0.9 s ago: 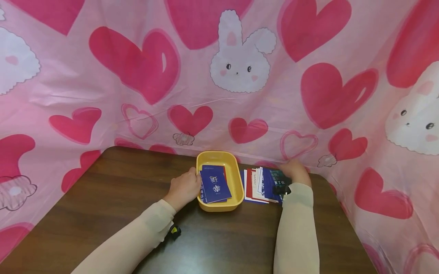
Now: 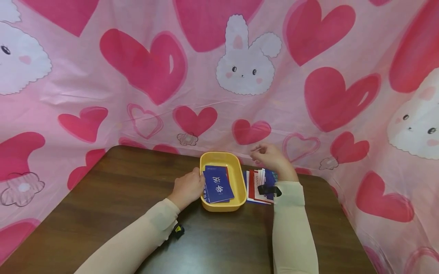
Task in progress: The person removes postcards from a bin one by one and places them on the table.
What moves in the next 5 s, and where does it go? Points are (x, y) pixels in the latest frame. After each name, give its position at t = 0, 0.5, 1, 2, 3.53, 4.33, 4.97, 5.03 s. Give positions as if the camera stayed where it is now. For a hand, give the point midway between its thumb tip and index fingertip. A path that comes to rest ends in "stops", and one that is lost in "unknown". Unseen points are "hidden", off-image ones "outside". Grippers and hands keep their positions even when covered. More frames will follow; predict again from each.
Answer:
blue postcard with two large characters: (218, 184) (218, 184) (218, 185) (221, 181) (257, 165) (294, 172) (292, 181) (291, 182)
right hand: (250, 153) (225, 165) (219, 173) (220, 175) (255, 152) (296, 162) unknown

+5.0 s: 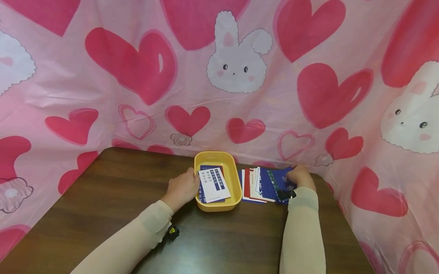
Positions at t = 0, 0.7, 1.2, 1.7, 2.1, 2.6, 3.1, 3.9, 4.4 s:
white postcard with blue bars: (214, 184) (214, 184) (214, 184) (214, 184) (214, 184) (214, 184) (209, 187) (218, 175) (233, 169)
right hand: (292, 174) (288, 179) (274, 163) (247, 158) (229, 161) (215, 172) (214, 178) (221, 159) (236, 157)

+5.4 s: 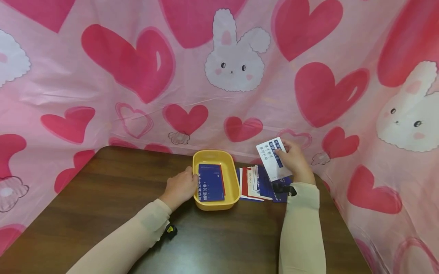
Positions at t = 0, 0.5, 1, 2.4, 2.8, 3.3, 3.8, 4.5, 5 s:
white postcard with blue bars: (274, 159) (291, 170) (287, 178) (282, 182) stops
right hand: (279, 146) (296, 159) (293, 172) unknown

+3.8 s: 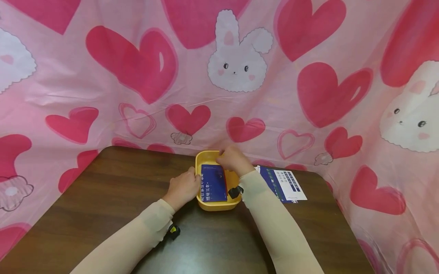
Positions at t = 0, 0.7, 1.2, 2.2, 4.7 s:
blue postcard with two lines of text: (213, 183) (214, 184) (216, 180) (238, 161) (285, 179)
right hand: (218, 161) (214, 175) (218, 165) (244, 147) (296, 174)

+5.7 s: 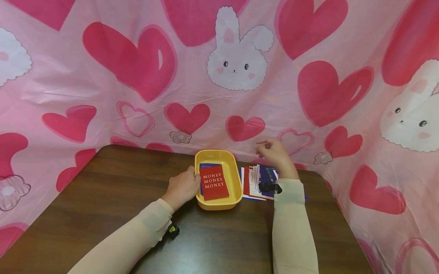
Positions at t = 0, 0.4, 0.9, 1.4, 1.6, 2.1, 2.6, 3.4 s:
red MONEY postcard: (214, 183) (214, 183) (214, 183) (214, 183) (215, 183) (214, 179) (217, 172) (242, 159)
right hand: (257, 146) (238, 147) (219, 158) (211, 169) (210, 172) (216, 165) (220, 156) (248, 146)

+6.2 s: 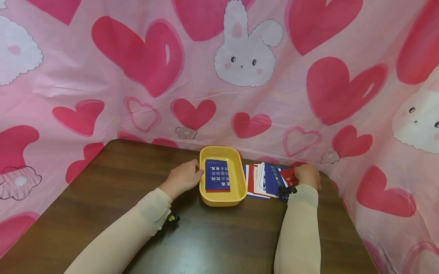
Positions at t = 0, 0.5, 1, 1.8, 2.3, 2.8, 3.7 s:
blue postcard with four rows of text: (217, 175) (217, 175) (217, 175) (217, 175) (215, 177) (215, 178) (233, 161)

